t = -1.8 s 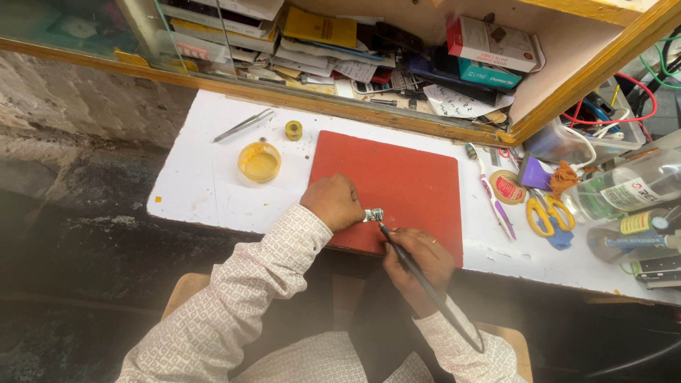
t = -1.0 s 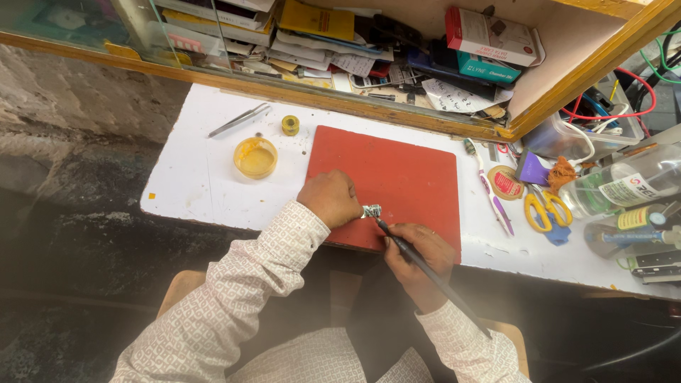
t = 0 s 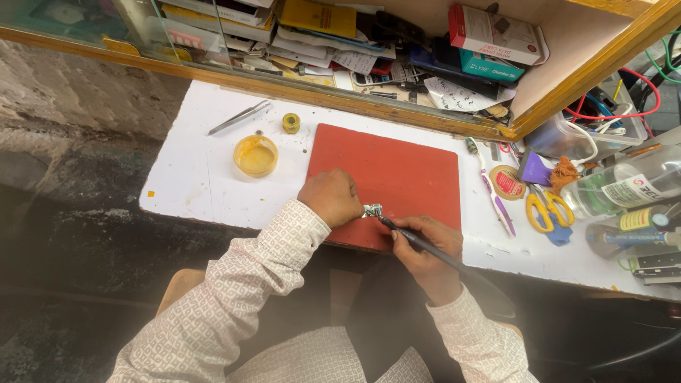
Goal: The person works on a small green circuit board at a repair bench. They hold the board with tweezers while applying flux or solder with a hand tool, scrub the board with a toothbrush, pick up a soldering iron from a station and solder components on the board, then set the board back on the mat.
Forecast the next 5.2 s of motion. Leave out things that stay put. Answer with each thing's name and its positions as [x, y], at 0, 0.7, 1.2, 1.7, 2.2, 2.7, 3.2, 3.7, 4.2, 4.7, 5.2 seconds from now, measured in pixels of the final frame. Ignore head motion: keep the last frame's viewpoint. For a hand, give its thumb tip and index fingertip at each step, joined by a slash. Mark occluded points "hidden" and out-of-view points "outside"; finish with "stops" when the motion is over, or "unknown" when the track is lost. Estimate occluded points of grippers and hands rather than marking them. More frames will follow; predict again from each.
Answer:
black soldering iron: [419, 240] [455, 217] [459, 268] [528, 298] [423, 254] [419, 248] [440, 236] [445, 231] [448, 236] [435, 250] [422, 256]
metal tweezers: [238, 117] [238, 117] [238, 117] [238, 117] [238, 117] [238, 117] [238, 117] [246, 113] [259, 154] [328, 201] [332, 200]
left hand: [357, 208]/[350, 205] [358, 209]/[350, 206] [357, 209]/[349, 205] [357, 210]/[348, 206] [357, 209]/[350, 205] [357, 208]/[350, 205] [342, 179]/[334, 176] [250, 119]/[233, 113] [274, 160]/[273, 150] [341, 200]/[341, 203] [346, 199]/[342, 201]
right hand: [396, 231]/[397, 223] [432, 202]/[440, 189] [443, 247]/[449, 232] [506, 272]/[505, 265] [402, 242]/[401, 229] [394, 232]/[394, 219] [424, 226]/[426, 215] [431, 223]/[432, 212] [433, 229]/[434, 217] [418, 242]/[416, 232] [402, 247]/[401, 236]

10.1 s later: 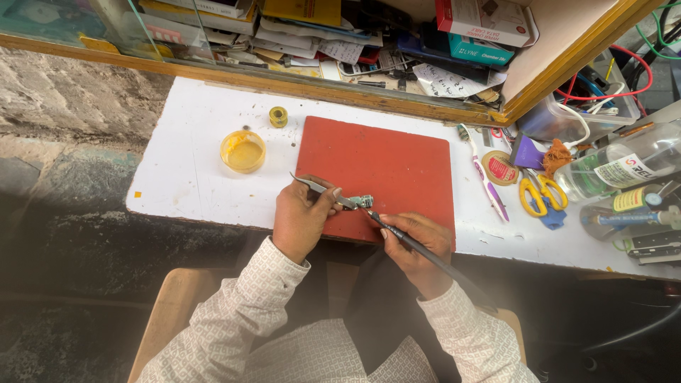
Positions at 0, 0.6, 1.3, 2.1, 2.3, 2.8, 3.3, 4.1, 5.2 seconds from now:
black soldering iron: [412, 243] [423, 226] [421, 227] [424, 228] [396, 228] [407, 221] [420, 234] stops
metal tweezers: [323, 190] [312, 179] [323, 204] [331, 174] [344, 167] [321, 176] [329, 185] stops
left hand: [337, 189]/[333, 193] [327, 177]/[325, 179] [336, 203]/[332, 205] [346, 176]/[343, 175] [360, 167]/[356, 168] [334, 177]/[332, 178] [343, 185]/[341, 185] stops
right hand: [386, 229]/[386, 216] [400, 219]/[400, 207] [404, 219]/[402, 202] [391, 219]/[406, 190] [360, 228]/[387, 195] [380, 214]/[399, 187] [396, 223]/[397, 212] [387, 223]/[389, 213] [388, 222]/[390, 212]

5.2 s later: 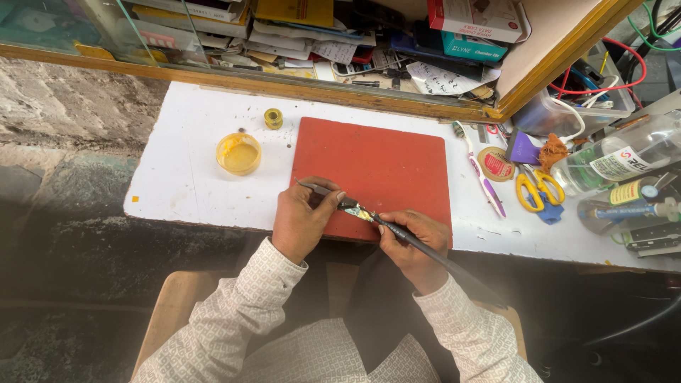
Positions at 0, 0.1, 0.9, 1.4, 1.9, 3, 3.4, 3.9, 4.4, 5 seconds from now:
black soldering iron: [413, 240] [413, 240] [414, 239] [414, 239] [414, 239] [416, 238] [415, 240] [544, 268] outside outside
metal tweezers: [326, 193] [326, 193] [326, 193] [326, 193] [326, 193] [325, 193] [325, 193] [320, 189] [304, 185] [305, 190]
left hand: [340, 193]/[338, 192] [340, 193]/[338, 192] [341, 194]/[339, 193] [340, 194]/[339, 192] [341, 194]/[339, 193] [340, 195]/[339, 193] [340, 195]/[338, 194] [333, 192]/[330, 190] [317, 188]/[315, 183] [310, 202]/[319, 178]
right hand: [383, 225]/[384, 215] [382, 226]/[384, 215] [385, 226]/[385, 217] [385, 227]/[385, 217] [385, 227]/[385, 217] [387, 225]/[387, 215] [385, 227]/[386, 218] [510, 256]/[515, 246] outside outside

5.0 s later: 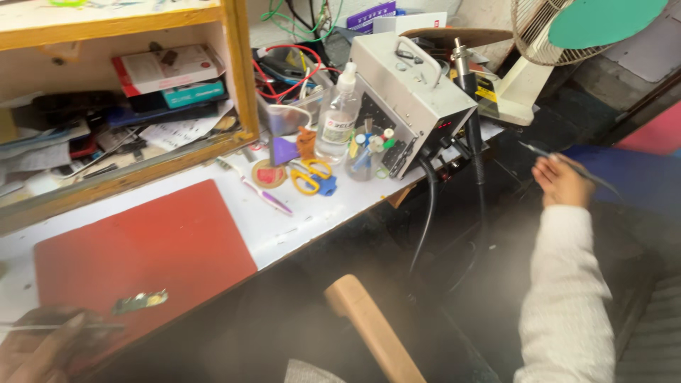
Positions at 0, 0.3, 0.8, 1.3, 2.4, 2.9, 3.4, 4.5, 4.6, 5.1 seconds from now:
small green circuit board: [140, 302] [140, 302] [140, 302] [140, 302] [139, 302] [132, 300] [129, 300] [144, 279] [141, 283] [131, 287]
black soldering iron: [569, 165] [518, 122] [494, 122] hidden hidden hidden hidden hidden hidden hidden
metal tweezers: [58, 328] [78, 327] [53, 325] hidden outside stops
white and purple toothbrush: [255, 187] [255, 187] [255, 187] [255, 187] [170, 332] [147, 335] [131, 329] [177, 319] [171, 320] [158, 329]
left hand: [85, 330]/[83, 299] [97, 292]/[108, 301] [63, 316]/[64, 312] outside [119, 342]/[110, 319] [114, 340]/[104, 318] [115, 339]/[104, 317] [119, 294]/[119, 293] [118, 300]/[117, 294] [116, 322]/[116, 301]
right hand: [552, 140]/[557, 137] [500, 99]/[504, 99] [472, 106]/[485, 101] unknown

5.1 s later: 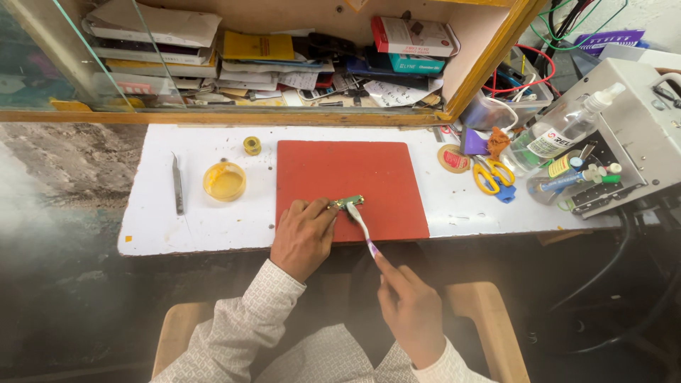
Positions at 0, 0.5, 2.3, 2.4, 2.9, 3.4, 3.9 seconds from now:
white and purple toothbrush: [370, 244] [363, 240] [445, 177] stops
round lid with red label: [453, 159] [453, 159] [453, 159] [453, 159] [453, 155] [419, 114] [230, 179]
left hand: [330, 223]/[336, 207] [330, 223]/[336, 206] [265, 192]/[208, 159] [255, 194]/[191, 159] [250, 200]/[199, 161] [252, 200]/[200, 158] [240, 204]/[198, 158]
right hand: [379, 276]/[373, 250] [372, 276]/[366, 247] [574, 166]/[586, 159] [513, 152]/[517, 138] [445, 166]/[441, 131] [403, 127]/[414, 92] [239, 203]/[224, 177]

